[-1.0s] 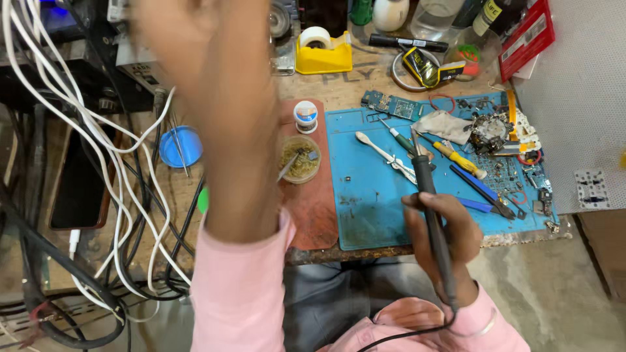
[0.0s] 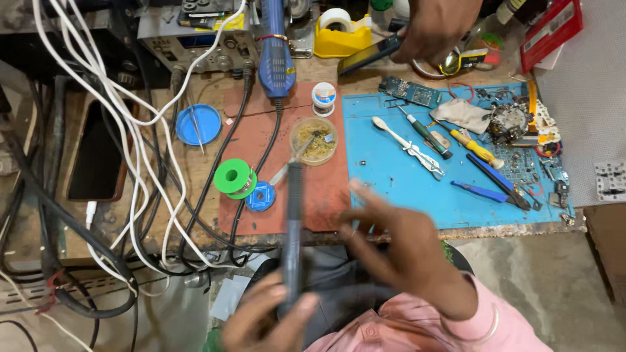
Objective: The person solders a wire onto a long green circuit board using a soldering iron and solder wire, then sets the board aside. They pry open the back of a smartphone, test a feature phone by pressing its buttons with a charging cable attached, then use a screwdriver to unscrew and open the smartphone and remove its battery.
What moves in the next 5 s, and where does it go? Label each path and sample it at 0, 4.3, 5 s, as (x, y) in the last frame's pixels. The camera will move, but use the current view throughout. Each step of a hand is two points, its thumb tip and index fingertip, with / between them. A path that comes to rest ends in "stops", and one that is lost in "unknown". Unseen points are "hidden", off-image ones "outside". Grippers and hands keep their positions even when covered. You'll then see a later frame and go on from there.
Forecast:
white charging cable: hidden (171, 103) (192, 319)
left hand: (304, 308)/(294, 290) (130, 311)/(145, 265) outside/(308, 330)
right hand: (348, 231)/(354, 184) (245, 101)/(228, 94) (396, 260)/(352, 261)

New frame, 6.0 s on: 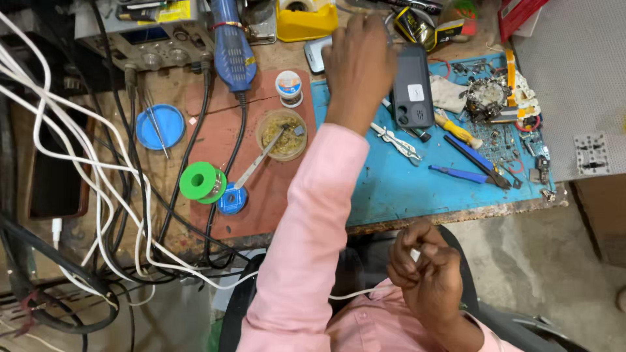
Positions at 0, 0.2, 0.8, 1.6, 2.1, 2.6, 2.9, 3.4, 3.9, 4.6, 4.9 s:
white charging cable: (220, 286) (223, 284) (225, 282) (226, 278) (221, 281) (230, 279) (232, 278) (237, 276) stops
black feature phone: (323, 54) (326, 54) (371, 48) (257, 211) (252, 219) (267, 219) (270, 218) (278, 212) (291, 212) (341, 210) (342, 213)
red phone battery: hidden hidden (355, 57) (261, 215) (258, 224) (278, 225) (281, 225) (289, 218) (300, 222) (347, 227) (341, 235)
left hand: (394, 45)/(379, 18) (380, 34)/(382, 15) (350, 118)/(305, 77) (241, 206)/(258, 167) (242, 216)/(250, 171) (266, 216)/(273, 169) (271, 215)/(276, 164) (276, 207)/(310, 188) (262, 210)/(306, 172) (325, 202)/(365, 199) (330, 205)/(363, 208)
right hand: (431, 246)/(412, 244) (426, 253)/(417, 242) (430, 229)/(409, 217) (365, 246)/(361, 225) (341, 260)/(346, 240) (357, 255)/(361, 238) (359, 253)/(363, 238) (354, 257)/(362, 235) (363, 253)/(371, 222) (365, 228)/(360, 175) (367, 222)/(363, 166)

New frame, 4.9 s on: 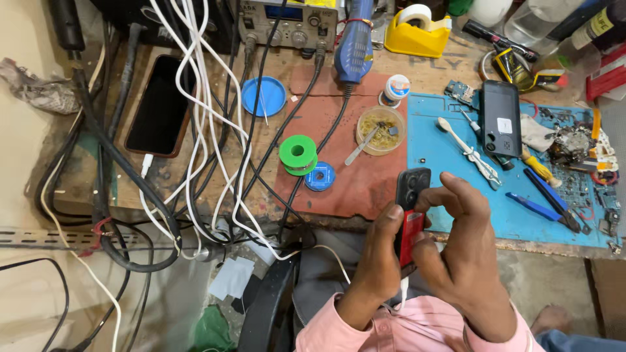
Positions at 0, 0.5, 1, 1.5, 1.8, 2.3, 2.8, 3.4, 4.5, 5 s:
white charging cable: (284, 257) (280, 258) (281, 259) (255, 231) (255, 238) (275, 256) stops
black feature phone: (411, 219) (378, 209) (378, 215) (329, 243) (332, 250) (362, 222) (353, 218) (332, 219) (343, 219) (343, 221)
red phone battery: (411, 238) (488, 227) (466, 191) stops
left hand: (391, 211)/(417, 223) (349, 192)/(399, 180) (346, 198)/(405, 180) (297, 274)/(326, 201) (314, 286)/(326, 209) (338, 227)/(372, 201) (325, 225)/(364, 203) (294, 227)/(337, 183) (302, 227)/(355, 183) (299, 229)/(357, 190)
right hand: (428, 234)/(450, 178) (497, 219)/(518, 200) (482, 190)/(496, 177) (396, 282)/(409, 243) (389, 276)/(398, 239) (386, 278)/(389, 244) (382, 284)/(390, 261) (386, 277)/(379, 261) (397, 276)/(382, 271) (395, 276)/(383, 268)

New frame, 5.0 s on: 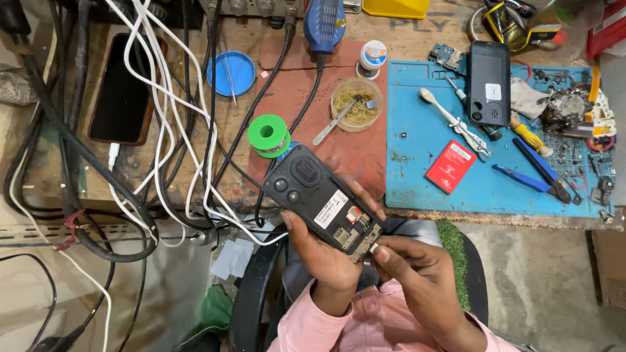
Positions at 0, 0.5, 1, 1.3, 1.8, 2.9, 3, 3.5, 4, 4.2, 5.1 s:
white charging cable: (262, 242) (268, 249) (271, 245) (269, 246) (267, 244) (265, 235) (268, 235) (278, 242) (307, 227) (326, 221) (273, 237)
black feature phone: (323, 202) (304, 211) (305, 214) (303, 215) (302, 218) (315, 197) (320, 196) (330, 190) (189, 213) (245, 196) (341, 188)
left hand: (277, 213)/(338, 170) (268, 198)/(312, 185) (274, 202)/(316, 195) (272, 205)/(304, 193) (271, 207)/(316, 198) (259, 210)/(341, 169) (265, 212)/(340, 165) (278, 198)/(334, 158) (150, 242)/(173, 177) (198, 211)/(241, 162) (299, 182)/(356, 168)
right hand: (383, 253)/(372, 246) (388, 259)/(407, 239) (397, 254)/(417, 239) (392, 262)/(412, 246) (394, 262)/(414, 248) (373, 266)/(387, 239) (371, 260)/(384, 237) (369, 251)/(389, 232) (366, 259)/(385, 231) (364, 252)/(377, 229) (396, 254)/(396, 234)

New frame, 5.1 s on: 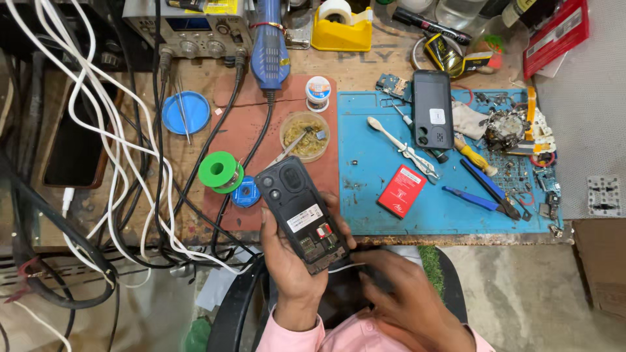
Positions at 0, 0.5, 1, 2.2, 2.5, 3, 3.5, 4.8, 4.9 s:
black feature phone: (303, 215) (313, 220) (328, 218) (347, 228) (336, 213) (341, 214) (344, 209) (339, 193) (339, 193)
red phone battery: (402, 191) (397, 192) (403, 204) (343, 248) (334, 236) hidden hidden hidden hidden
left hand: (261, 212)/(317, 194) (276, 211)/(327, 201) (293, 208)/(341, 199) (318, 214)/(355, 213) (315, 210)/(344, 199) (345, 219)/(336, 192) (343, 216)/(319, 176) (313, 211)/(315, 191) (314, 211)/(316, 193)
right hand: (368, 276)/(366, 255) (395, 211)/(414, 165) (402, 208)/(411, 172) (345, 255)/(344, 214) (339, 268)/(344, 222) (370, 239)/(361, 222) (366, 234)/(360, 219) (361, 216)/(356, 206) (361, 216)/(355, 206)

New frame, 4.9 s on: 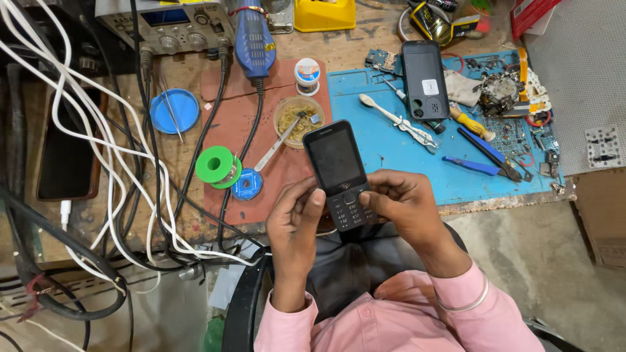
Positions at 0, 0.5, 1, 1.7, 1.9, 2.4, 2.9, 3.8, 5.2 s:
black feature phone: (339, 176) (339, 178) (339, 177) (339, 178) (339, 177) (339, 177) (352, 181) stops
right hand: (363, 197)/(357, 187) (362, 198)/(357, 188) (363, 198)/(358, 188) (363, 198)/(358, 189) (363, 198)/(358, 190) (364, 198)/(357, 188) (382, 198)/(365, 192) (378, 202)/(363, 191) (381, 203)/(366, 191)

